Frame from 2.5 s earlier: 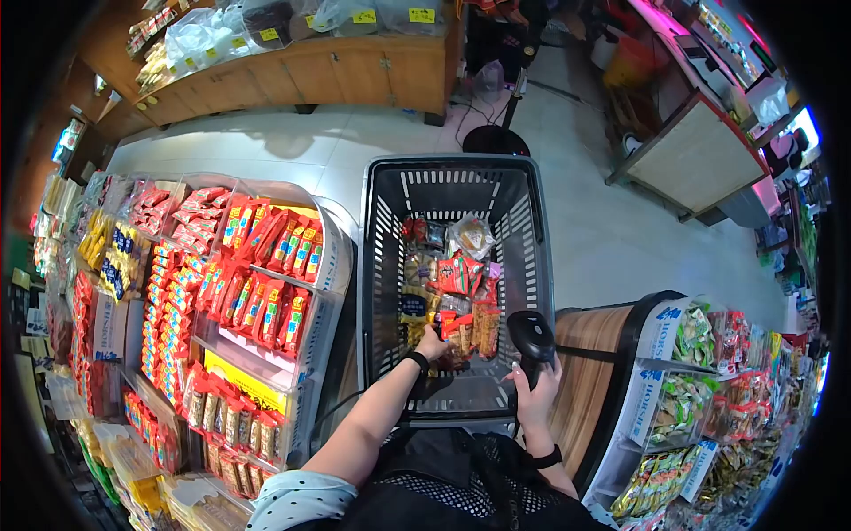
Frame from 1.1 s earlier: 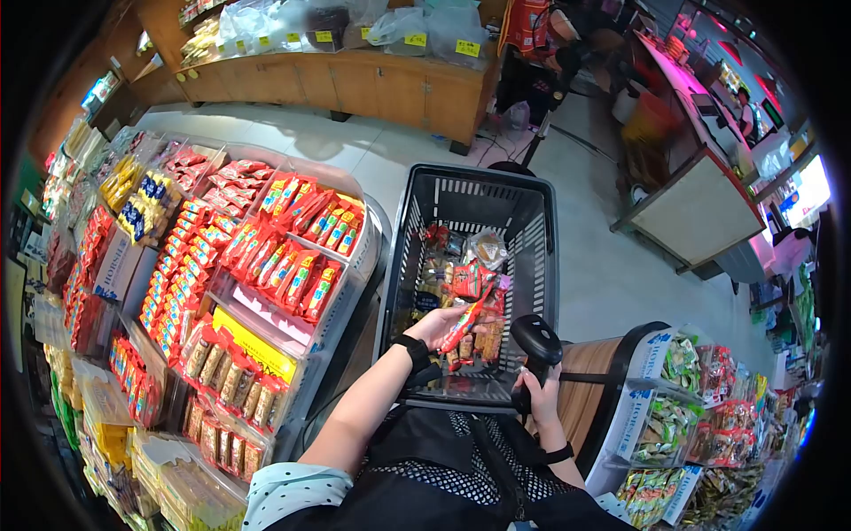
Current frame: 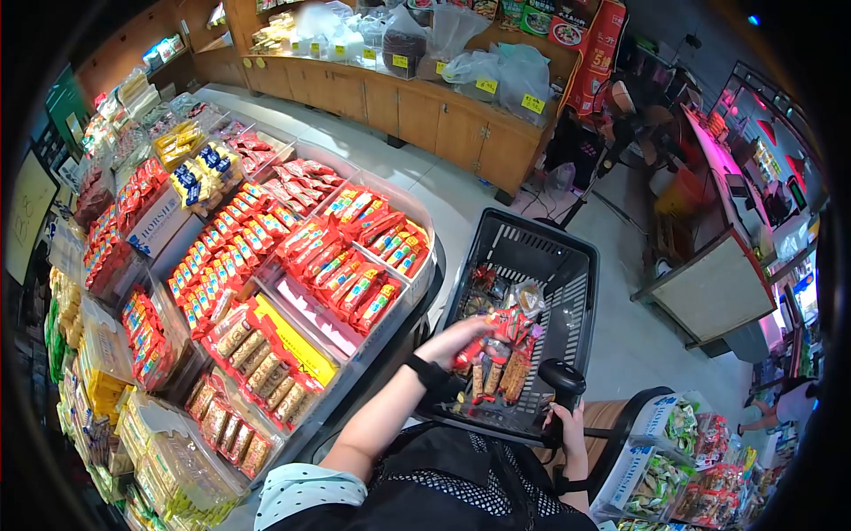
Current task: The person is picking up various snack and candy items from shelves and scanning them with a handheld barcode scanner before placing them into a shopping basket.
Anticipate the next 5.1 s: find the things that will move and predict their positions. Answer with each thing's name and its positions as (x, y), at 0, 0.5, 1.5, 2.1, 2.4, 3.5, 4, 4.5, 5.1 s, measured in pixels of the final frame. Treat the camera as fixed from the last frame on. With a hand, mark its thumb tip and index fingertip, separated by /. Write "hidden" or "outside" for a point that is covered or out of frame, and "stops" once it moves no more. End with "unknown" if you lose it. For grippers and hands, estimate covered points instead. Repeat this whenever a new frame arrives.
dark gray shopping basket: (512, 325) (510, 323) (520, 319) (534, 307) (529, 307) (524, 307) (525, 311) (538, 305) (551, 305)
black handheld barcode scanner: (562, 382) (565, 376) (561, 370) (568, 361) (565, 361) (562, 359) (561, 360) (566, 357) (570, 354)
red snack packet with colorful label: (473, 344) (344, 262) (347, 273) stops
beige cereal bar in red-ended wrapper: (477, 380) (477, 380) (467, 375) (475, 372) (478, 372) (497, 374) (509, 351) (505, 356) (513, 342)
left hand: (490, 325)/(498, 322) (355, 264)/(352, 236) (483, 373)/(477, 356) (504, 381)/(498, 378) (500, 375)/(492, 377) (517, 367)/(512, 369) (518, 320)/(531, 327) (522, 329)/(534, 341) (539, 322)/(541, 333)
right hand: (554, 405)/(552, 402) (554, 400)/(550, 397) (549, 396)/(555, 385) (559, 385)/(563, 372) (556, 386)/(560, 375) (553, 383)/(559, 380) (554, 385)/(560, 379) (557, 379)/(566, 368) (563, 374)/(569, 379)

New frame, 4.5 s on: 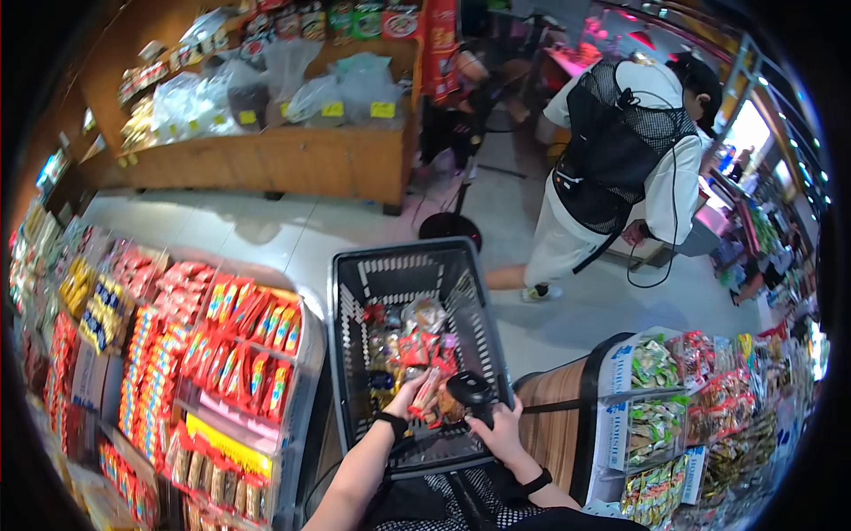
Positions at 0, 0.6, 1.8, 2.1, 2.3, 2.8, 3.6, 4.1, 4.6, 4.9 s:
dark gray shopping basket: (419, 352) (434, 345) (394, 398) (395, 395) (392, 382) (442, 350) (470, 337) (433, 335) stops
black handheld barcode scanner: (472, 393) (477, 385) (459, 426) (459, 425) (460, 416) (487, 377) (494, 371) (476, 374) (471, 379) (474, 381)
beige cereal bar in red-ended wrapper: (427, 392) (427, 378) (213, 476) (172, 476) hidden hidden hidden (183, 473) stops
left hand: (422, 370)/(440, 377) (434, 360)/(444, 367) (201, 497)/(181, 485) (170, 498)/(154, 482) (170, 481)/(160, 469) (298, 395)/(290, 374) (455, 414)/(446, 398) (434, 415)/(422, 393) (442, 426)/(434, 402) (445, 420)/(433, 404)
right hand: (469, 421)/(477, 403) (474, 412)/(489, 407) (457, 452)/(469, 439) (458, 451)/(471, 437) (459, 435)/(471, 436) (481, 401)/(494, 400) (494, 395)/(505, 390) (472, 396)/(485, 394) (475, 402)/(487, 396) (477, 405)/(490, 395)

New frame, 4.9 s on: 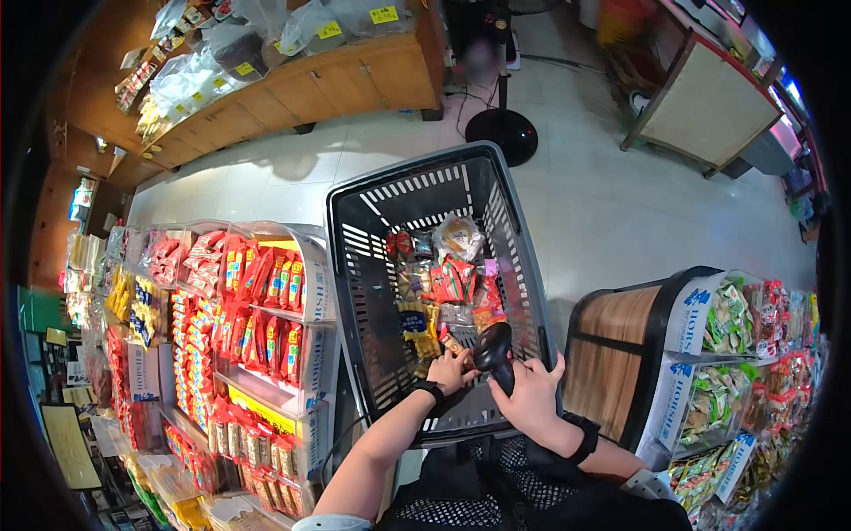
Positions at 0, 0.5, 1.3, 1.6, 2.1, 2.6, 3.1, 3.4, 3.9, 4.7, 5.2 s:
dark gray shopping basket: (439, 292) (440, 296) (424, 324) (411, 343) (411, 347) (406, 353) (403, 350) (403, 343) (415, 322) (428, 309) (424, 309)
black handheld barcode scanner: (493, 350) (496, 353) (484, 367) (487, 374) (490, 374) (489, 381) (481, 381) (476, 376) (483, 353) (497, 338) (494, 337)
beige cereal bar in red-ended wrapper: (453, 346) (459, 325) (465, 329) (353, 357) (230, 449) (241, 451) stops
brown nut bar in red-edged wrapper: (492, 338) (492, 338) (492, 338) (492, 338) (492, 338) (492, 338) (492, 338) (492, 338) (492, 338) (486, 315) (479, 316)
left hand: (476, 374)/(465, 353) (463, 342)/(449, 341) (462, 352)/(450, 352) (331, 401)/(331, 400) (228, 481)/(223, 487) (239, 486)/(231, 485) (242, 479)/(238, 482) (242, 474)/(239, 477) (307, 436)/(308, 424) (503, 338)/(482, 327) (473, 318)/(473, 315)
right hand: (494, 383)/(513, 369) (497, 384)/(513, 363) (489, 404)/(505, 392) (488, 404)/(508, 399) (489, 401)/(505, 402) (483, 405)/(500, 405) (479, 406)/(494, 406) (474, 402)/(492, 399) (478, 382)/(496, 383) (489, 369)/(509, 370) (486, 370)/(505, 369)

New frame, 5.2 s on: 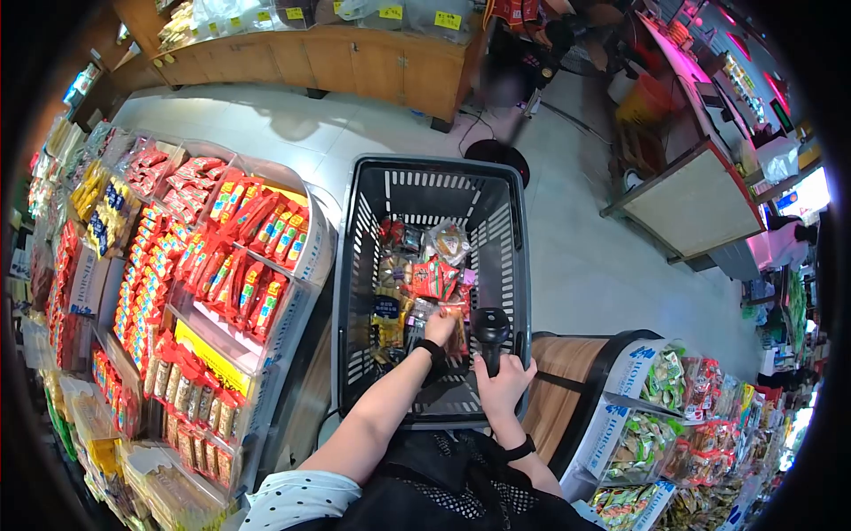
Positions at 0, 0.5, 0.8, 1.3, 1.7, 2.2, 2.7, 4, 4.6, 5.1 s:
dark gray shopping basket: (433, 289) (430, 303) (430, 298) (420, 314) (405, 342) (402, 346) (404, 328) (432, 294) (425, 306) (402, 334)
black handheld barcode scanner: (491, 331) (490, 340) (494, 338) (494, 351) (489, 371) (484, 372) (482, 354) (495, 332) (491, 347) (485, 368)
brown nut bar in red-edged wrapper: (452, 319) (422, 306) (451, 303) (424, 311) (213, 452) (216, 475) hidden hidden hidden (218, 473)
brown nut bar in red-edged wrapper: (460, 340) (460, 340) (460, 340) (460, 340) (460, 340) (460, 340) (460, 340) (453, 314) (451, 320) (231, 458)
left hand: (455, 316)/(453, 314) (414, 288)/(438, 294) (450, 278)/(470, 295) (432, 325)/(445, 320) (220, 490)/(203, 462) (228, 495)/(207, 480) (235, 457)/(231, 438) (457, 309)/(460, 326) (452, 311)/(459, 318) (221, 502)/(210, 473)
right hand: (478, 358)/(493, 362) (476, 373)/(491, 372) (480, 372)/(489, 365) (483, 384)/(490, 383) (479, 399)/(483, 404) (479, 400)/(483, 407) (473, 385)/(478, 389) (480, 364)/(496, 362) (476, 379)/(490, 376) (480, 394)/(484, 399)

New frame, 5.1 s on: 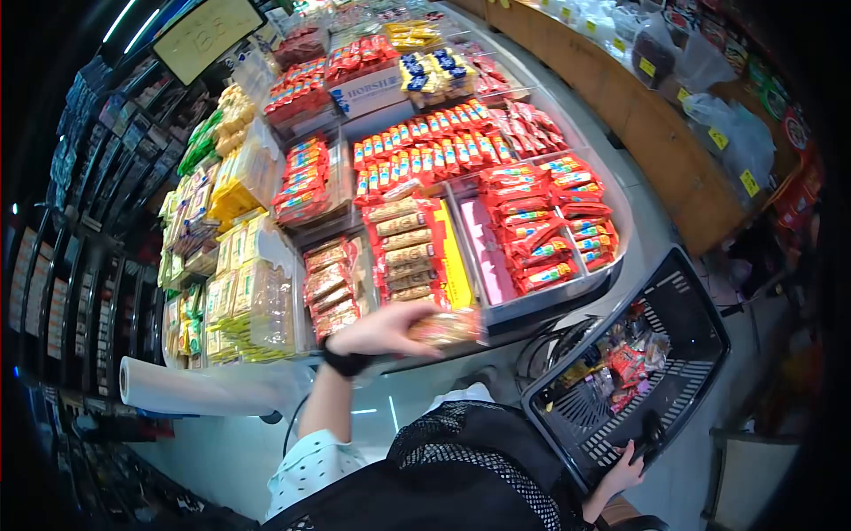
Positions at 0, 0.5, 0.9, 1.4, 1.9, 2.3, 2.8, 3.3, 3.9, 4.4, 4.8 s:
dark gray shopping basket: (628, 365) (628, 357) (636, 348) (652, 349) (658, 347) (655, 340) (658, 325) (696, 281) (713, 270) (706, 264) (699, 244)
black handheld barcode scanner: (650, 429) (649, 418) (654, 409) (659, 408) (665, 407) (660, 402) (671, 387) (723, 322) (738, 314) (733, 306) (729, 279)
brown nut bar in red-edged wrapper: (447, 328) (338, 297) (338, 297) (338, 297) (338, 297) hidden hidden hidden hidden hidden hidden
left hand: (446, 353)/(447, 322) (332, 316)/(327, 278) (459, 269)/(454, 244) (575, 358)/(570, 342) (573, 357)/(563, 348) (570, 351)/(558, 343) (579, 343)/(567, 339) (643, 326)/(627, 320) (673, 323)/(660, 308) (665, 324)/(654, 300) (668, 304)/(653, 284)
right hand: (633, 443)/(625, 450) (629, 435)/(626, 443) (635, 421)/(636, 428) (641, 419)/(644, 426) (647, 417)/(650, 424) (640, 411)/(643, 422) (652, 399)/(657, 412) (712, 336)/(715, 348) (733, 327)/(735, 333) (727, 321)/(730, 331) (725, 295)/(732, 299)

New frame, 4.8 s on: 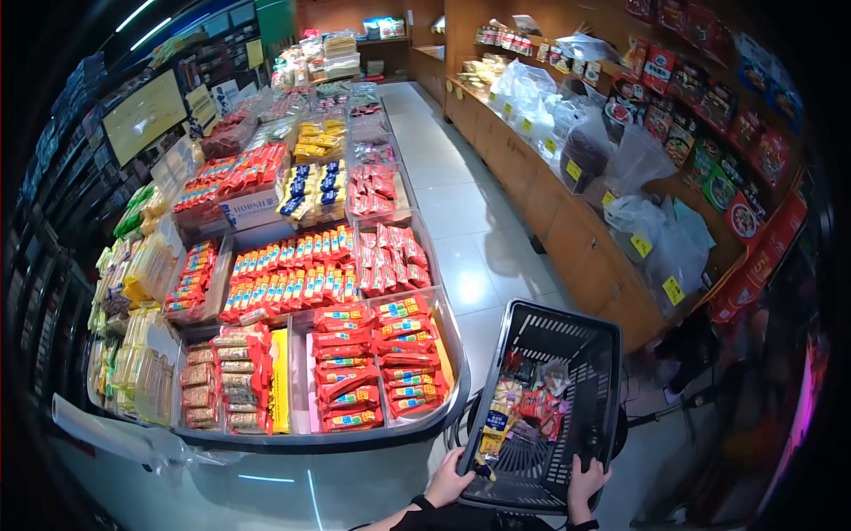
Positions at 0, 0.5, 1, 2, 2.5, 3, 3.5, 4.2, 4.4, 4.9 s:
dark gray shopping basket: (543, 405) (564, 334) (565, 318) (515, 251) (493, 197) (476, 196) (463, 196) (460, 170) (463, 166) (463, 174)
black handheld barcode scanner: (588, 439) (608, 356) (613, 344) (558, 264) (531, 205) (518, 203) (511, 197) (500, 171) stops
left hand: (474, 471)/(464, 447) (518, 404)/(502, 386) (530, 396)/(508, 375) (509, 312)/(505, 304) (495, 246)/(494, 244) (488, 241)/(484, 238) (481, 241)/(477, 232) (473, 203)/(472, 197) (470, 201)/(469, 196) (462, 228)/(457, 224)
right hand: (575, 458)/(588, 460) (601, 373)/(610, 378) (609, 358)/(616, 363) (560, 277)/(565, 283) (530, 213)/(538, 216) (518, 212)/(526, 212) (510, 205)/(516, 210) (501, 179)/(506, 185) stops

